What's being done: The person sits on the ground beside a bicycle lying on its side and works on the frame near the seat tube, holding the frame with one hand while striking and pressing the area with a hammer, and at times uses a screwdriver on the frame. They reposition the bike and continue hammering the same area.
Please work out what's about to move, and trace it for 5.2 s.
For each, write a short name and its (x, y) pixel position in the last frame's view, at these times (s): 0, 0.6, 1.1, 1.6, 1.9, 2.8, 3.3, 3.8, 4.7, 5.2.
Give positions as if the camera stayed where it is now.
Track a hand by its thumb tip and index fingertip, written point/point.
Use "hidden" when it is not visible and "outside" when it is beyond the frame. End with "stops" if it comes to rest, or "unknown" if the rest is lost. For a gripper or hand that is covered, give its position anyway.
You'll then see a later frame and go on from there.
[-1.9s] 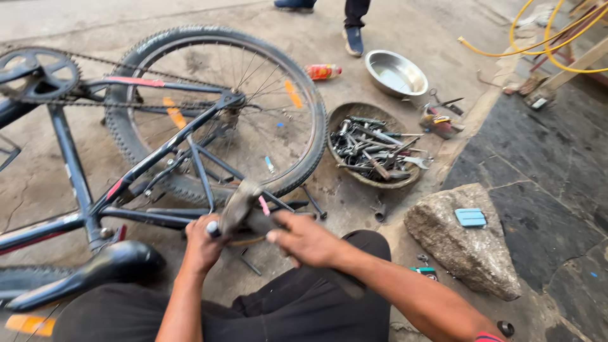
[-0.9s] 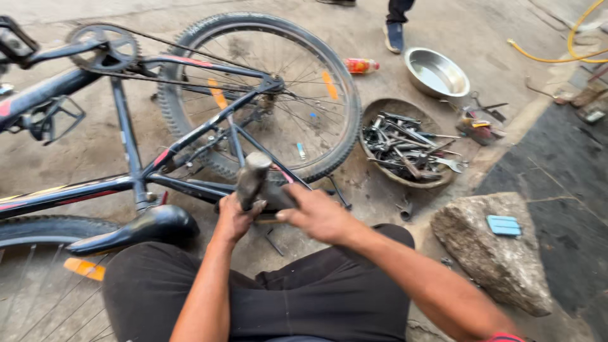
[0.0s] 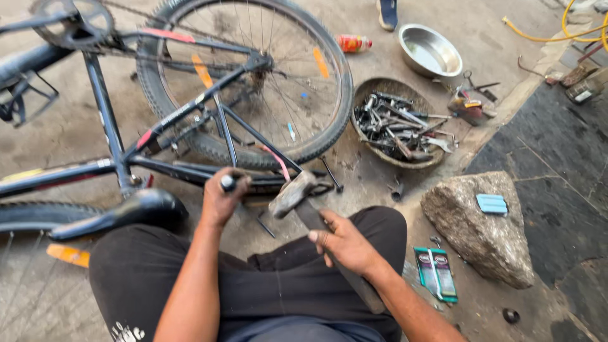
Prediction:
hammer with dark handle: (313, 220) (317, 201) (271, 191) (272, 157) (301, 187) (313, 184) (278, 185) (298, 157) (332, 191) (342, 151)
blue-handled screwdriver: (228, 183) (231, 183) (236, 189) (243, 176) (234, 177) (244, 179) (247, 183) (252, 175) (236, 173) (253, 171)
left hand: (250, 182)/(246, 176) (251, 182)/(244, 184) (256, 186)/(249, 186) (260, 183)/(253, 177) (254, 180)/(248, 172) (260, 185)/(263, 178) (264, 184)/(263, 174) (269, 181)/(268, 172) (251, 175)/(253, 168) (266, 178)/(268, 171)
right hand: (309, 233)/(305, 216) (313, 211)/(310, 202) (277, 211)/(279, 183) (284, 193)/(282, 163) (301, 208)/(300, 190) (309, 200)/(306, 184) (293, 200)/(297, 178) (301, 199)/(304, 165) (333, 214)/(331, 193) (341, 189)/(337, 166)

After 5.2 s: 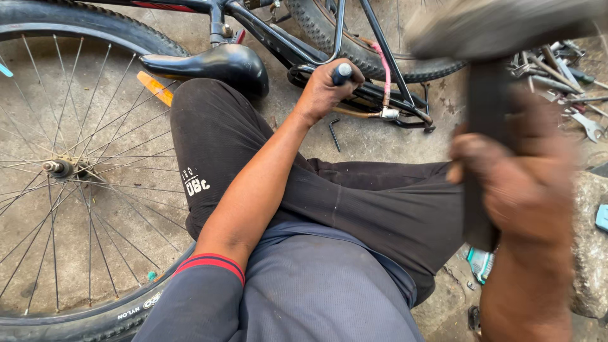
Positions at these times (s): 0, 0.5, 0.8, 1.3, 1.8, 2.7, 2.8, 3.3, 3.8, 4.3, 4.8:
hammer with dark handle: (489, 90) (532, 84) (387, 104) (446, 129) (428, 124) (592, 145) (498, 74) (488, 89) (473, 91) (560, 74) (486, 57)
blue-handled screwdriver: (341, 74) (339, 79) (337, 79) (336, 75) (341, 72) (350, 64) (352, 63) (331, 57) (345, 65) (359, 67) (352, 67)
left hand: (351, 88)/(358, 81) (347, 93)/(356, 84) (349, 88)/(356, 74) (347, 86)/(356, 78) (352, 86)/(362, 77) (360, 81)/(365, 74) (362, 82)/(368, 73) (347, 69)/(354, 59) (358, 78)/(366, 68) (369, 78)/(373, 69) (363, 81)/(368, 69)
right hand: (458, 138)/(468, 108) (443, 129)/(453, 107) (384, 126)/(400, 108) (428, 156)/(433, 135) (415, 148)/(422, 121) (538, 107)/(553, 61) (436, 106)/(451, 68) (465, 115)/(474, 82) (456, 115)/(466, 83) (543, 115)/(543, 100) (475, 117)/(486, 79)

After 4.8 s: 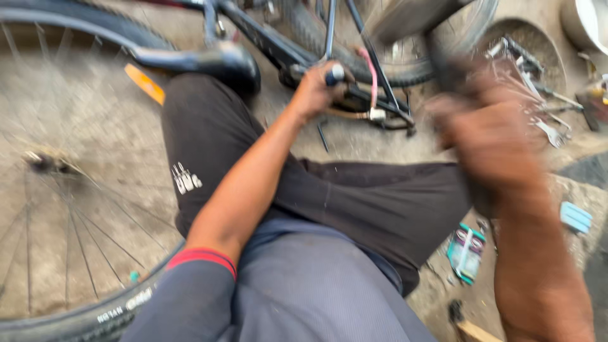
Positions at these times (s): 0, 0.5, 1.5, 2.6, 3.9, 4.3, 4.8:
hammer with dark handle: (448, 71) (408, 104) (442, 152) (360, 104) stops
blue-handled screwdriver: (333, 76) (331, 70) (341, 147) (310, 93) stops
pink and brown cable lock: (375, 113) (375, 113) (375, 113) (381, 107) (387, 96) (378, 72) (354, 64)
left hand: (344, 89)/(349, 79) (342, 81)/(340, 66) (339, 151)/(344, 144) (308, 117)/(305, 117) (340, 84)/(346, 87) (330, 78)/(339, 76) (343, 98)/(346, 99)
right hand: (439, 123)/(449, 91) (397, 131)/(404, 117) (450, 139)/(435, 143) (341, 110)/(343, 106) (341, 106)/(341, 86) (361, 90)/(369, 73) (357, 43)/(359, 19)

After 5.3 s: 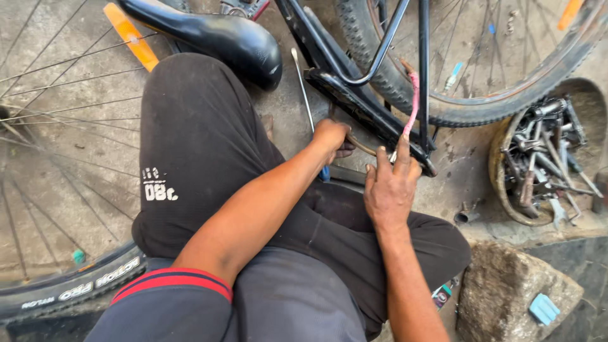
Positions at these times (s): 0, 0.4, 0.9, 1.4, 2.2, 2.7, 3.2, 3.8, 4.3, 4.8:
blue-handled screwdriver: (312, 123) (312, 123) (312, 123) (312, 123) (312, 123) (312, 123) (312, 123) (312, 157) (454, 239) (412, 150)
pink and brown cable lock: (394, 152) (393, 137) (392, 139) (405, 144) (402, 135) (405, 130) (405, 155) (412, 156) (412, 157) (415, 151)
left hand: (350, 126)/(352, 132) (346, 130)/(341, 144) (362, 123)/(356, 137) (356, 125)/(340, 124) (363, 143)/(356, 130) (361, 141)/(360, 135) (364, 149)/(357, 125) (376, 154)/(370, 140) (380, 183)/(383, 130) (376, 188)/(380, 133)
right hand: (369, 169)/(380, 149) (364, 158)/(369, 136) (364, 162)/(368, 133) (392, 160)/(403, 136) (373, 159)/(388, 129) (373, 158)/(396, 132) (315, 193)/(317, 177) (334, 182)/(339, 181) (482, 272)/(495, 253) (448, 183)/(465, 167)

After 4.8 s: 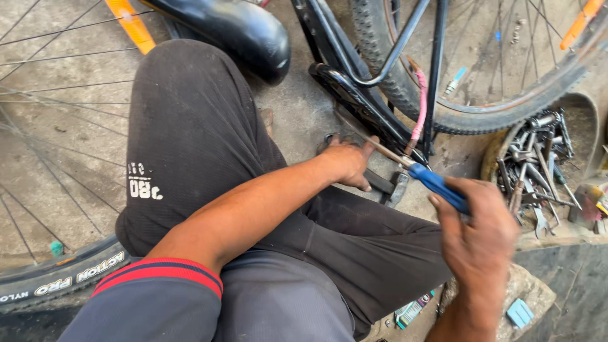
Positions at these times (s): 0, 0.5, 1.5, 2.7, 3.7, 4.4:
hammer with dark handle: (382, 183) (382, 183) (382, 183) (361, 179) (418, 174) (528, 203)
blue-handled screwdriver: (407, 163) (391, 148) (377, 124) (363, 125) (365, 110) (374, 115)
pink and brown cable lock: (407, 156) (409, 148) (419, 80) (416, 227) stops
left hand: (366, 191)/(374, 135) (366, 191)/(375, 135) (366, 187)/(377, 131) (378, 148)/(381, 134) (379, 136)/(380, 124) (386, 141)/(381, 128)
right hand: (438, 196)/(456, 182) (411, 175)/(425, 160) (388, 138)/(393, 119) (362, 162)/(350, 167) (414, 230)/(441, 204) (502, 260)/(546, 229)

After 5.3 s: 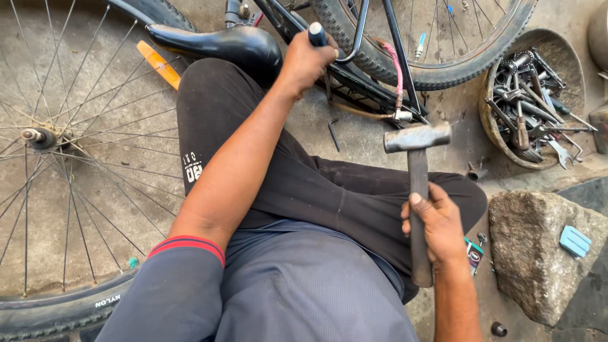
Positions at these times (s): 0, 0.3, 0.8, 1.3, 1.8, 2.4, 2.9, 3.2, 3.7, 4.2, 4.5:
hammer with dark handle: (418, 181) (429, 164) (372, 97) (398, 98) (360, 152) (403, 151) stops
blue-handled screwdriver: (319, 46) (327, 67) (323, 81) (321, 58) (334, 71) (320, 136) (309, 135) stops
black bicycle: (261, 10) (261, 10) (261, 10) (261, 10) (261, 10) (261, 10) (261, 10) (261, 10) (311, 9) outside outside
pink and brown cable lock: (401, 114) (401, 114) (401, 114) (401, 114) (401, 114) (407, 99) (399, 108) (403, 102) (415, 81) (421, 38) (424, 30)
left hand: (333, 53)/(333, 50) (343, 78)/(343, 73) (349, 91)/(346, 76) (343, 72)/(341, 63) (356, 94)/(355, 82) (347, 175)/(345, 159) (335, 101)/(337, 106) (346, 95)/(352, 100) (359, 93)/(360, 95) (350, 78)/(345, 70) (358, 87)/(361, 62)
right hand: (415, 195)/(411, 186) (424, 180)/(421, 174) (391, 132)/(404, 98) (404, 135)/(413, 116) (373, 166)/(374, 154) (353, 116)/(354, 105) (347, 111)/(347, 111) (355, 112)/(355, 110) (372, 97)/(368, 87) (374, 72)/(373, 69) (373, 70)/(370, 56)

